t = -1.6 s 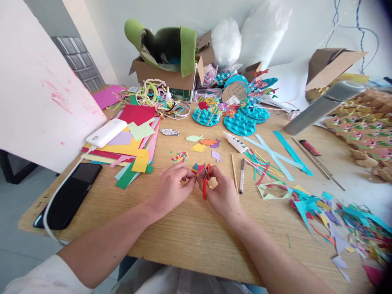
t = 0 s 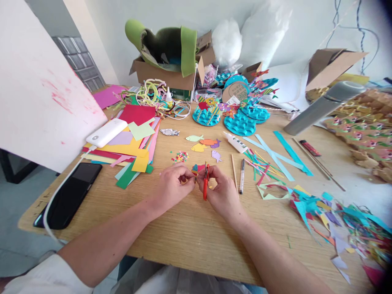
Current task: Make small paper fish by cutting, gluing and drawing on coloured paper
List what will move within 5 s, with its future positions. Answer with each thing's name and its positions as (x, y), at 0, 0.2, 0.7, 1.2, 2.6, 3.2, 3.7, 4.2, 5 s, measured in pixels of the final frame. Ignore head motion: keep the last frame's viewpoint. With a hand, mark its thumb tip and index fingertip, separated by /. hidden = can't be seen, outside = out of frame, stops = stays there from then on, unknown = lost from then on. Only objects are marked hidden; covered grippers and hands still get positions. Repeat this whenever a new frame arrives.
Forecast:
red-handled scissors: (206, 181) (207, 181) (211, 175) (212, 175) (205, 180) stops
left hand: (191, 177)/(192, 182) (191, 177)/(193, 182) (195, 172)/(193, 163) (193, 171)/(194, 173) (193, 178)/(192, 184) (193, 178)/(193, 183) (190, 178)/(190, 186) (189, 179)/(190, 183) (189, 179)/(189, 184)

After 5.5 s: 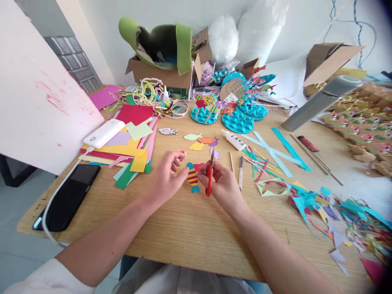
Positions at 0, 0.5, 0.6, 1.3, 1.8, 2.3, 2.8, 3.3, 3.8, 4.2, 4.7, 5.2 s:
red-handled scissors: (209, 172) (212, 170) (212, 170) (200, 179) (200, 179) (200, 179) (200, 178) (199, 178) (198, 179) (199, 180) (200, 181) (188, 199)
blue paper fish with red and yellow stripes: (193, 177) (194, 177) (193, 177) (184, 163) (184, 164) (184, 165) (184, 165) (184, 166) (183, 167) (184, 167) (184, 167) (176, 157)
left hand: (188, 168)/(186, 159) (199, 175)/(197, 176) (199, 175)/(197, 177) (187, 161)/(185, 165) (188, 162)/(187, 164) (190, 163)/(188, 164) (189, 164)/(188, 167) (188, 165)/(187, 169) (188, 165)/(186, 169) (188, 165)/(187, 169) (189, 166)/(187, 168) (181, 156)/(176, 158)
right hand: (196, 176)/(200, 171) (197, 176)/(201, 169) (197, 174)/(201, 169) (194, 179)/(203, 184) (195, 179)/(203, 184) (196, 178)/(203, 183) (199, 178)/(203, 181) (199, 178)/(204, 181) (197, 180)/(204, 185) (198, 180)/(204, 184) (199, 179)/(205, 185) (190, 200)/(193, 197)

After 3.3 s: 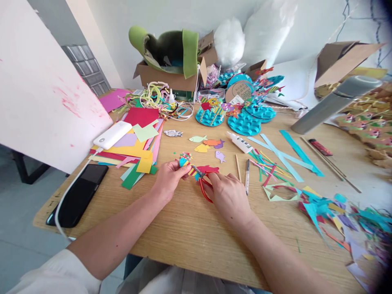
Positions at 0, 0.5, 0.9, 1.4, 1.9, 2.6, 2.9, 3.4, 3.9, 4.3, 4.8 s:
red-handled scissors: (204, 180) (203, 182) (204, 182) (205, 183) (192, 201) (190, 217) stops
blue paper fish with red and yellow stripes: (189, 168) (188, 169) (189, 169) (189, 169) (180, 159) (183, 163) (193, 171) (200, 176) (200, 176) (199, 177) (200, 149)
left hand: (193, 167)/(192, 171) (193, 167)/(191, 171) (193, 167)/(192, 171) (194, 168)/(192, 170) (186, 158)/(182, 160) (191, 163)/(186, 162) (202, 173)/(196, 175) (202, 172)/(199, 177) (198, 169)/(196, 173) (198, 171)/(195, 174) (193, 163)/(191, 165)
right hand: (203, 180)/(209, 184) (202, 183)/(208, 187) (203, 182)/(209, 186) (204, 182)/(210, 187) (195, 202)/(198, 199) (193, 191)/(194, 192) (198, 175)/(198, 177) (202, 173)/(203, 180) (203, 171)/(203, 178) (202, 173)/(201, 176) (204, 149)/(202, 153)

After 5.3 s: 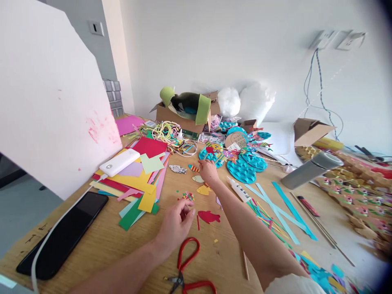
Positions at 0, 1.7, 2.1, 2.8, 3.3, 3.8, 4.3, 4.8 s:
left hand: (193, 210)/(194, 209) (225, 284)/(230, 278) (223, 277)/(225, 268) (224, 276)/(230, 266) (220, 272)/(224, 273) (218, 267)/(220, 275) (188, 209)/(186, 225) (194, 212)/(192, 226)
right hand: (201, 166)/(197, 163) (193, 269)/(186, 260) (205, 270)/(196, 233) (213, 265)/(204, 231) (203, 244)/(199, 223) (191, 229)/(189, 219) (206, 232)/(194, 226) (227, 245)/(209, 241)

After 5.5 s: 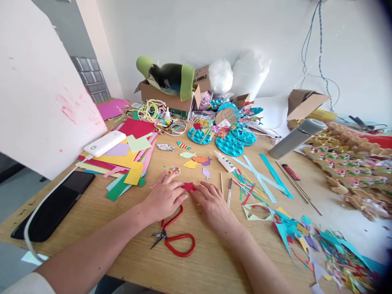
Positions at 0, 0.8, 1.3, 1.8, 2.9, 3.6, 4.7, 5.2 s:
left hand: (186, 196)/(187, 194) (185, 197)/(190, 193) (187, 198)/(189, 194) (187, 199)/(189, 194) (187, 200)/(190, 193) (187, 196)/(193, 190) (201, 234)/(202, 236) (205, 239)/(194, 234)
right hand: (200, 199)/(188, 191) (198, 201)/(187, 192) (210, 193)/(200, 182) (202, 199)/(192, 190) (200, 198)/(191, 189) (200, 211)/(202, 217) (171, 263)/(187, 274) (160, 278)/(179, 275)

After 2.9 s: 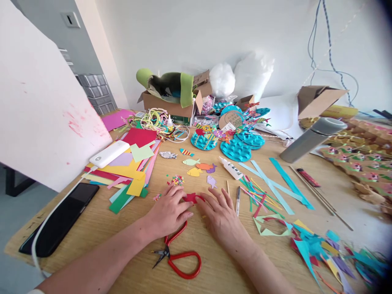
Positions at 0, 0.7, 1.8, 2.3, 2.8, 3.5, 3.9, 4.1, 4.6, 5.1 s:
red-handled scissors: (176, 254) (176, 254) (176, 254) (176, 254) (175, 252) (174, 251) (178, 252) (203, 225) (213, 193) (206, 197)
left hand: (191, 212)/(194, 204) (190, 209)/(198, 201) (205, 257)/(207, 257) (210, 261)/(198, 254) (213, 268)/(196, 255) (179, 186)/(181, 184) (178, 186)/(180, 184) (176, 192)/(183, 190) (196, 221)/(196, 210) (195, 224)/(197, 210)
right hand: (206, 210)/(195, 199) (203, 228)/(206, 234) (174, 287)/outside outside outside (172, 269)/(171, 241) (186, 251)/(184, 254) (207, 221)/(198, 218) (220, 198)/(215, 193) (212, 199)/(210, 200)

